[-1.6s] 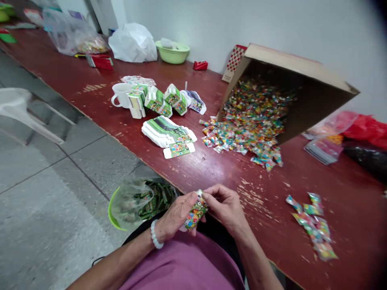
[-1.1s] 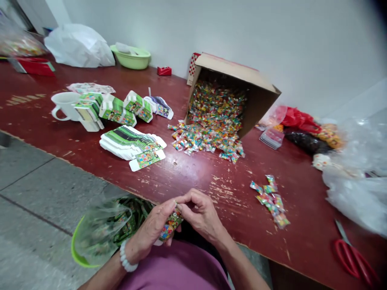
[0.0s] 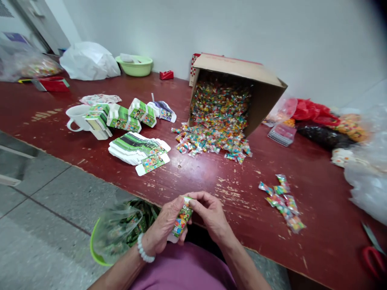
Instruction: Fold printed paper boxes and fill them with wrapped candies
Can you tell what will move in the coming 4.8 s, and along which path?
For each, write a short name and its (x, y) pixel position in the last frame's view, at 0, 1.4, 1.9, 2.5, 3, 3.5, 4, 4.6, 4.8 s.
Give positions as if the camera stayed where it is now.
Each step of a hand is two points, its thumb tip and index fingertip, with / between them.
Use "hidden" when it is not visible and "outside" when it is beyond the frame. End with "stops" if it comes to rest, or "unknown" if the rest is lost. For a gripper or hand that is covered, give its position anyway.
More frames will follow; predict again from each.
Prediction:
green printed paper box: (182, 219) (155, 248) (177, 209) (186, 214) (176, 215) (172, 221) (169, 224) (168, 228) (165, 225)
colorful wrapped candy: hidden hidden (228, 160) (195, 196) hidden hidden hidden hidden hidden
colorful wrapped candy: hidden (219, 163) (209, 178) stops
colorful wrapped candy: hidden (224, 156) (210, 165) stops
left hand: (182, 196)/(196, 201) (146, 259)/(159, 234) (182, 216)/(187, 205) (189, 225)/(195, 207) (174, 191)/(189, 202) (175, 197)/(186, 200) (171, 193)/(189, 196) (170, 200)/(180, 201) (166, 199)/(173, 201)
right hand: (189, 203)/(187, 203) (230, 160)/(227, 154) (227, 161)/(223, 158) (200, 192)/(198, 195) (195, 207)/(197, 193) (182, 207)/(185, 198) (175, 210)/(177, 210) (166, 246)/(171, 206) (166, 234)/(163, 203)

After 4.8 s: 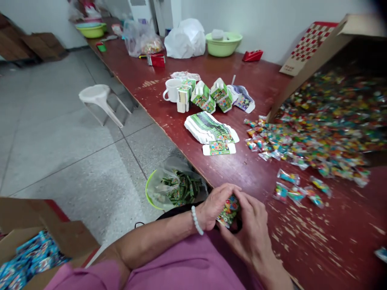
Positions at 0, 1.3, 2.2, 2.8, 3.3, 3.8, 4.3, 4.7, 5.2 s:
green printed paper box: (219, 148) (225, 178) (226, 195) (232, 202) (232, 208) (242, 192) (237, 202) (238, 204) (233, 204)
left hand: (238, 187)/(242, 192) (223, 188)/(229, 185) (234, 207)/(245, 202) (247, 209)/(241, 222) (250, 230)/(239, 224) (245, 196)/(239, 177) (245, 195)/(244, 184) (247, 197)/(240, 181) (240, 183)/(248, 191)
right hand: (222, 216)/(234, 189) (238, 166)/(239, 163) (236, 190)/(243, 168) (246, 203)/(246, 201) (247, 211)/(250, 216) (258, 188)/(252, 196) (253, 190)/(248, 191) (253, 193)/(250, 195) (252, 196)/(247, 197)

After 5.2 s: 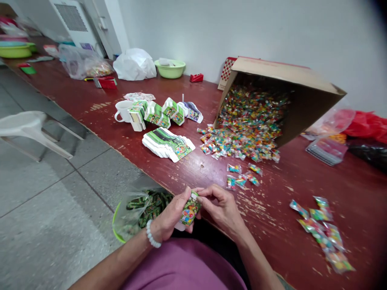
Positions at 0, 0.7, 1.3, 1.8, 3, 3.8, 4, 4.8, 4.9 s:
green printed paper box: (190, 209) (188, 213) (189, 193) (180, 196) (188, 209) (187, 210) (188, 211) (162, 195) (158, 199)
left hand: (192, 188)/(203, 193) (189, 190)/(201, 191) (198, 192)/(195, 184) (182, 195)/(176, 189) (194, 189)/(198, 197) (194, 189)/(203, 189) (189, 183)/(207, 191) (166, 176)/(174, 176) (161, 181)/(168, 180)
right hand: (200, 197)/(198, 199) (198, 198)/(198, 203) (232, 180)/(232, 172) (230, 175)/(230, 176) (198, 202)/(196, 192) (196, 200)/(194, 202) (194, 198)/(195, 201) (161, 209)/(166, 179) (163, 214)/(171, 177)

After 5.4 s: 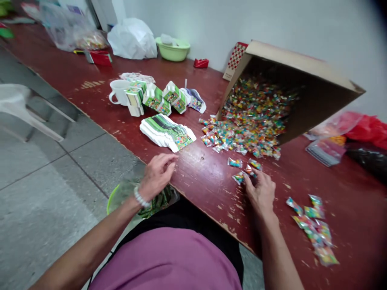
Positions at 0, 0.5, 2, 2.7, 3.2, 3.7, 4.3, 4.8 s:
green printed paper box: (181, 139) (182, 138) (203, 193) (197, 208) (195, 207) (194, 207) (200, 207) (197, 205)
left hand: (175, 161)/(178, 158) (182, 144)/(177, 140) (204, 195)/(199, 180) (201, 195)/(197, 188) (198, 185)/(205, 191) (200, 190)/(205, 186) (203, 195)/(206, 188) unknown
right hand: (247, 175)/(251, 170) (238, 175)/(244, 167) (207, 184)/(204, 177) (206, 194)/(207, 187) (204, 193)/(205, 197) (203, 193)/(203, 197) (213, 189)/(212, 181) (233, 179)/(235, 175)

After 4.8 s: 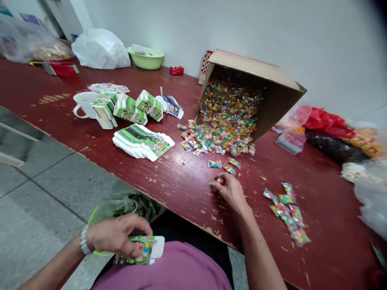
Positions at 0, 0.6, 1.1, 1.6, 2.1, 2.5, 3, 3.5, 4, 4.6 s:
green printed paper box: (172, 219) (170, 217) (163, 217) (162, 219) (164, 221) (154, 216) (134, 209) hidden hidden hidden
green printed paper box: hidden hidden hidden hidden hidden hidden hidden (156, 148) (153, 147) (171, 172)
right hand: (213, 182)/(215, 178) (182, 204)/(182, 195) (177, 210)/(175, 202) (173, 205)/(175, 200) (171, 205)/(173, 207) (153, 230)/(159, 202) (132, 225)/(138, 190) (163, 199)/(161, 190) (167, 194)/(169, 185) (181, 174)/(188, 169)

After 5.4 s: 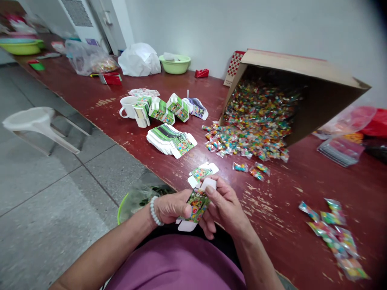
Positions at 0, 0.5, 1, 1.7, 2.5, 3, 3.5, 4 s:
green printed paper box: (197, 205) (202, 206) (200, 206) (200, 195) (198, 209) (194, 210) (198, 211) (198, 207)
left hand: (191, 213)/(215, 222) (204, 215)/(223, 221) (209, 227)/(213, 219) (211, 205)/(209, 209) (203, 195)/(203, 195) (196, 187)/(208, 198) (201, 191)/(212, 194) (204, 197)/(205, 190)
right hand: (209, 187)/(203, 184) (214, 191)/(220, 176) (210, 207)/(215, 212) (211, 191)/(208, 199) (208, 193)/(209, 188) (207, 198)/(203, 200) (208, 192)/(209, 197) (218, 185)/(215, 184)

